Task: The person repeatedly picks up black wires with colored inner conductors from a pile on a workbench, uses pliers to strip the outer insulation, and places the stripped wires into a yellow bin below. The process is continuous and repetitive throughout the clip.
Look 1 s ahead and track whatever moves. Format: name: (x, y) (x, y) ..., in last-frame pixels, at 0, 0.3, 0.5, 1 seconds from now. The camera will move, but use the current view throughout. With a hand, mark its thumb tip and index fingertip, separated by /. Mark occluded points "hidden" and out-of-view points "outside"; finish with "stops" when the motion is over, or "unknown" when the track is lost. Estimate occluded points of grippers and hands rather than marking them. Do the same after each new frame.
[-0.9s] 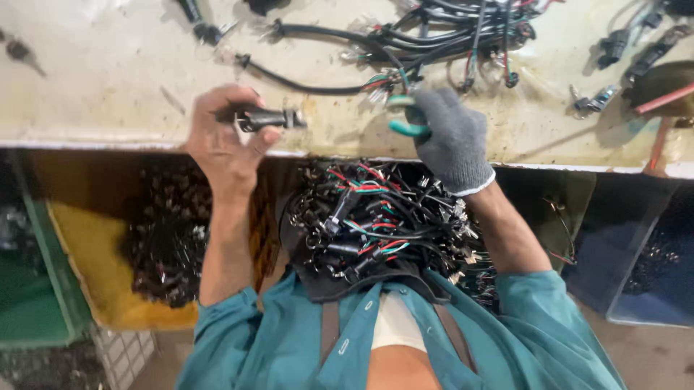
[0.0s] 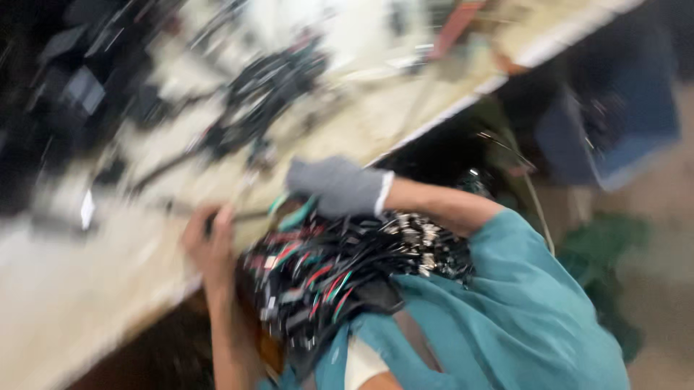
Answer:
black cylindrical switch housing: (213, 223) (207, 231) (215, 241) (239, 256)
teal-handled pliers: (291, 210) (289, 201) (281, 189) (284, 239)
black cable with colored inner wires: (239, 216) (239, 216) (239, 216) (211, 196)
left hand: (224, 211)/(225, 210) (211, 229)/(196, 204) (213, 244)/(213, 220) (255, 237)/(249, 225)
right hand: (313, 200)/(294, 188) (300, 190)/(299, 180) (294, 184)/(289, 171) (273, 240)/(260, 204)

